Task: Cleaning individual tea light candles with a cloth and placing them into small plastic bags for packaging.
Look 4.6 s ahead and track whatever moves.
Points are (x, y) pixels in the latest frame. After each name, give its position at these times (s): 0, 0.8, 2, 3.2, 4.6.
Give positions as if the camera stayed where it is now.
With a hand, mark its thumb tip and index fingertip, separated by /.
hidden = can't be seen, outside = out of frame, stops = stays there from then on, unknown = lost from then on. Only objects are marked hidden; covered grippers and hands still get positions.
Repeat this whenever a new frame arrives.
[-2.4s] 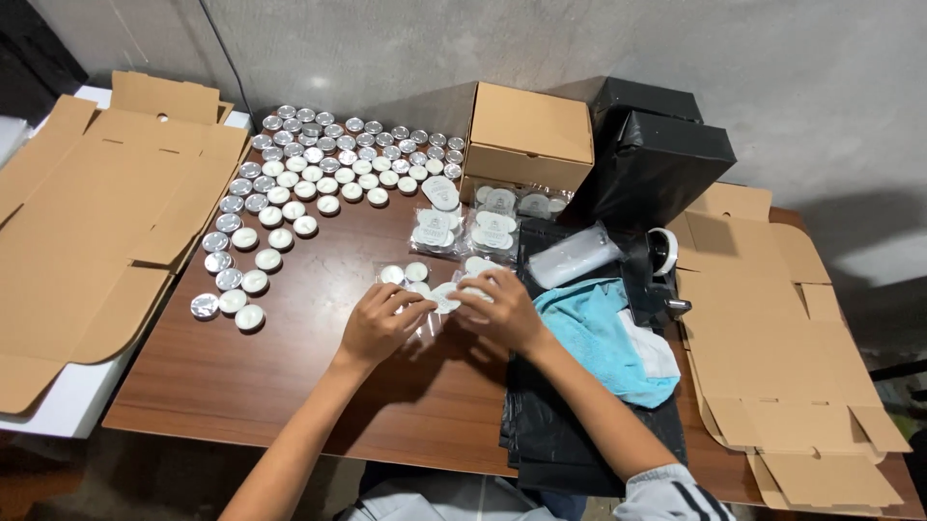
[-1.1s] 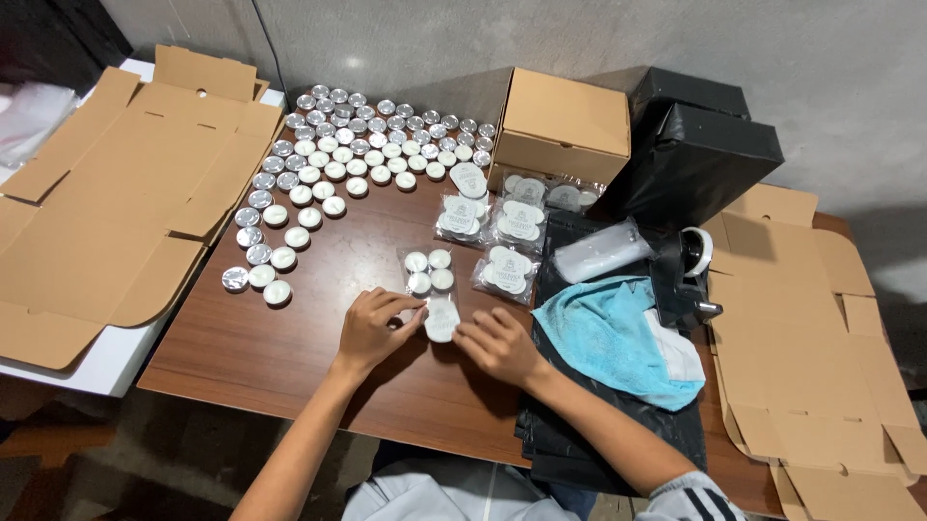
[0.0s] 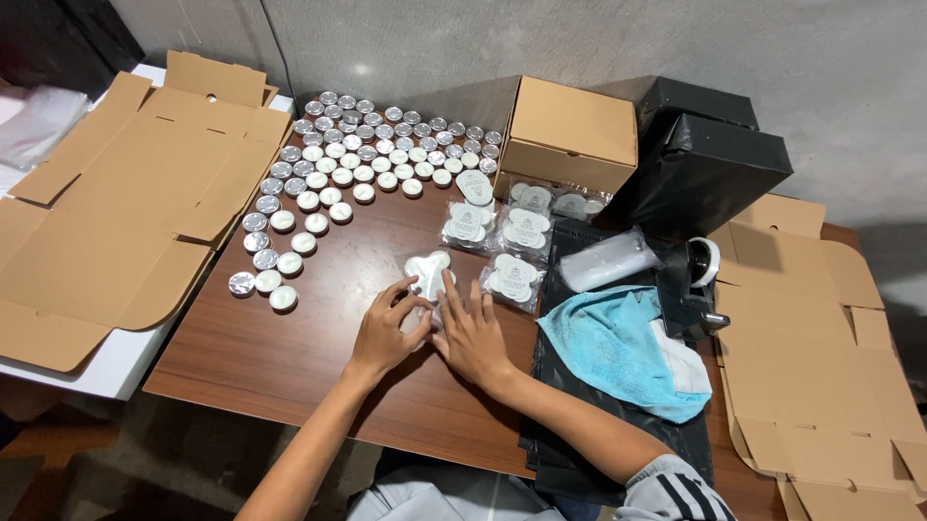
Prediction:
clear bag of four tea lights: (426, 278) (426, 276) (432, 278) (450, 309) (517, 344)
left hand: (427, 312)/(429, 308) (428, 313)/(429, 307) (402, 317)/(417, 305) (427, 307)/(426, 305) (490, 327)/(497, 322)
right hand: (429, 335)/(440, 295) (427, 339)/(436, 286) (461, 322)/(460, 308) (470, 311)/(468, 308) (529, 332)/(522, 326)

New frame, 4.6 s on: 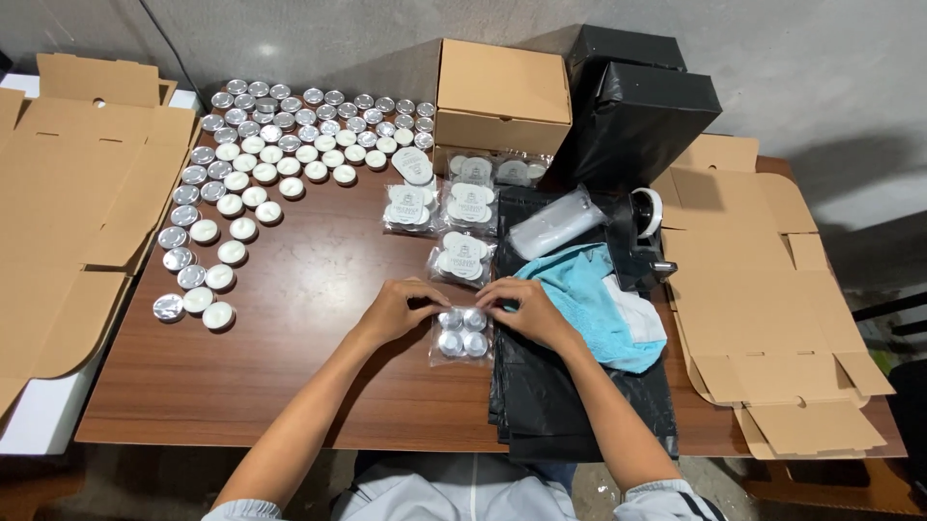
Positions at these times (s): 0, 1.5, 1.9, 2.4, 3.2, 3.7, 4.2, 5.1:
clear bag of four tea lights: (462, 331) (479, 316) (487, 316) (490, 313) (505, 310) stops
left hand: (443, 312)/(450, 306) (451, 343)/(457, 320) (455, 341)/(459, 319) (456, 339)/(459, 318) (536, 321)/(546, 299) (632, 282)/(661, 265) (629, 266)/(648, 266) (554, 273)/(559, 255)
right hand: (483, 310)/(476, 306) (664, 254)/(671, 270) (666, 256)/(669, 267) (671, 252)/(670, 271) (666, 274)/(661, 277) (662, 272)/(664, 275) (658, 271)/(656, 276) (613, 293)/(625, 278)

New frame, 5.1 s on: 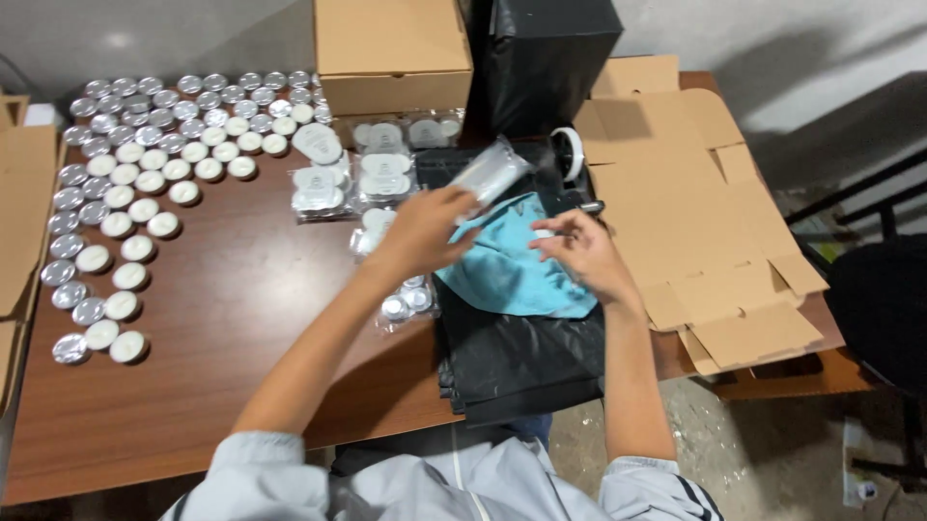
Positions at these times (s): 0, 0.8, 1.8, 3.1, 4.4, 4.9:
left hand: (477, 236)/(477, 217) (397, 323)/(387, 293) (390, 314)/(395, 292) (394, 315)/(394, 292) (389, 314)/(389, 290) (390, 326)/(381, 301)
right hand: (540, 246)/(551, 227) (419, 304)/(419, 263) (418, 314)/(417, 277) (413, 292)/(420, 268) (410, 305)/(402, 291) (412, 305)/(411, 296)

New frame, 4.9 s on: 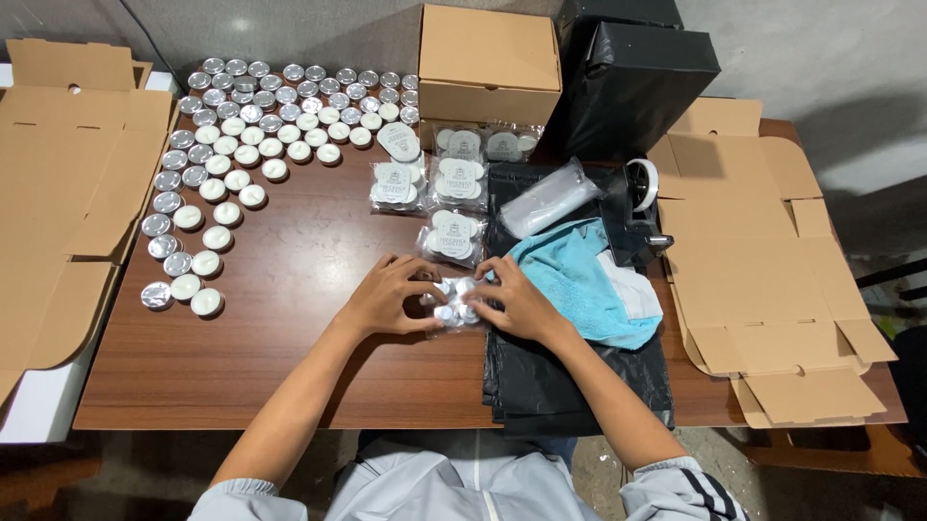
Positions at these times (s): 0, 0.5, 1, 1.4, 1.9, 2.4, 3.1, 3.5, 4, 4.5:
clear bag of four tea lights: (456, 301) (454, 317) (422, 310) (392, 297) (374, 257) (390, 185) (395, 178) stops
white oval label card: hidden hidden (422, 309) (392, 296) (373, 255) (388, 185) (395, 175) stops
left hand: (445, 324)/(440, 299) (441, 313)/(428, 299) (410, 358)/(406, 323) (380, 330)/(378, 300) (367, 285)/(361, 251) (390, 217)/(381, 159) (376, 214)/(361, 177) (372, 205)/(360, 188) stops
right hand: (469, 307)/(469, 299) (474, 320)/(470, 283) (442, 345)/(435, 316) (444, 324)/(433, 304) (463, 287)/(462, 258) (462, 287)/(469, 249) (466, 285)/(474, 244) (513, 238)/(521, 222) (527, 227)/(531, 231) (524, 223)/(526, 226)

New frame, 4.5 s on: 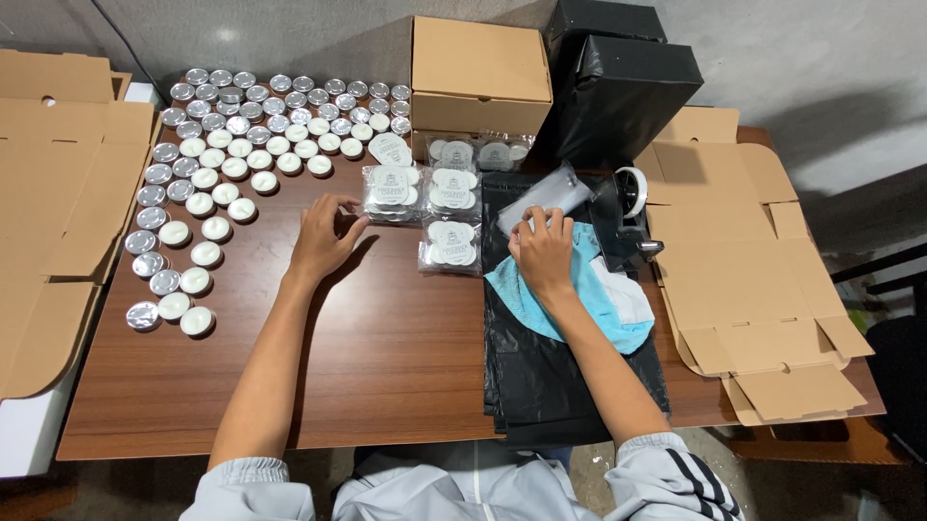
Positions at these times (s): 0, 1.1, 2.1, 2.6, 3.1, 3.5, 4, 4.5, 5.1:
empty clear plastic bag: hidden (539, 203) (527, 209) (472, 280) (431, 311) (414, 312) (400, 310) stops
white tea light candle: (320, 165) (320, 165) (320, 165) (320, 165) (320, 165) (320, 165) (321, 166) (332, 215) (484, 280)
left hand: (369, 219)/(359, 205) (368, 220)/(358, 206) (361, 214)/(353, 200) (458, 285)/(458, 277) (417, 290)/(413, 288) (383, 281)/(375, 271) (326, 190)/(323, 162) (337, 226)/(324, 206) (484, 299)/(492, 264)
right hand: (520, 231)/(522, 234) (503, 231)/(510, 221) (509, 240)/(510, 242) (492, 246)/(497, 240) (473, 308)/(465, 284) (445, 319)/(445, 292) (434, 322)/(431, 290) (461, 298)/(460, 277) (581, 297)/(579, 281)

